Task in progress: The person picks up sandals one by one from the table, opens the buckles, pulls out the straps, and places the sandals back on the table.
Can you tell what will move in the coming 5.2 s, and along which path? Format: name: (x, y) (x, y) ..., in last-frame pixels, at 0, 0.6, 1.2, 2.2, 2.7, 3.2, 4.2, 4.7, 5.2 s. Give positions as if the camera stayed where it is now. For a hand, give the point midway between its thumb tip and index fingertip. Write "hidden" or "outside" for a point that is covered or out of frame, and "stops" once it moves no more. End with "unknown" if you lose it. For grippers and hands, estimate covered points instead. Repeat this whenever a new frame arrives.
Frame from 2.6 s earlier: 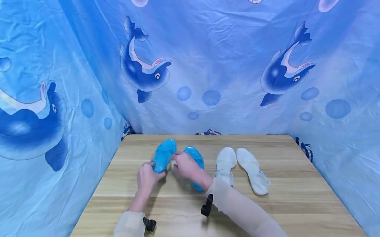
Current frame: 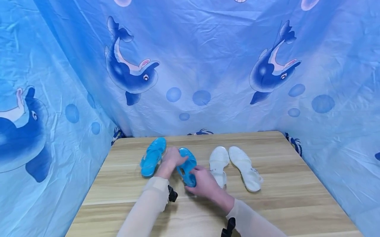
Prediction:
blue jelly sandal: (188, 169) (187, 166) (183, 156) (180, 158) stops
left hand: (180, 159) (179, 153) (174, 147) (180, 136) (204, 156) (210, 174) stops
right hand: (184, 183) (183, 183) (178, 173) (188, 160) (211, 163) (210, 172) (212, 174) stops

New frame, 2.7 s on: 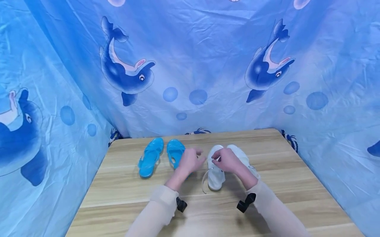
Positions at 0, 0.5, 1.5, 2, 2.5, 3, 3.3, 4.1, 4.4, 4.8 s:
left hand: (202, 155) (208, 173) stops
right hand: (209, 161) (208, 170) (210, 173) (211, 174) (209, 174) (213, 174) (208, 173) stops

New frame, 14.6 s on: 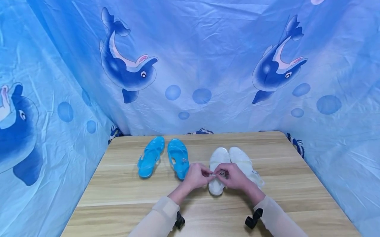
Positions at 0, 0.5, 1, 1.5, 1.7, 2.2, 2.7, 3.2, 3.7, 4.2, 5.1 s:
left hand: (211, 176) (211, 176) (212, 176) (210, 176) (211, 176) (210, 162) (212, 173) stops
right hand: (212, 177) (212, 177) (211, 177) (213, 177) (212, 175) (208, 162) (214, 176) stops

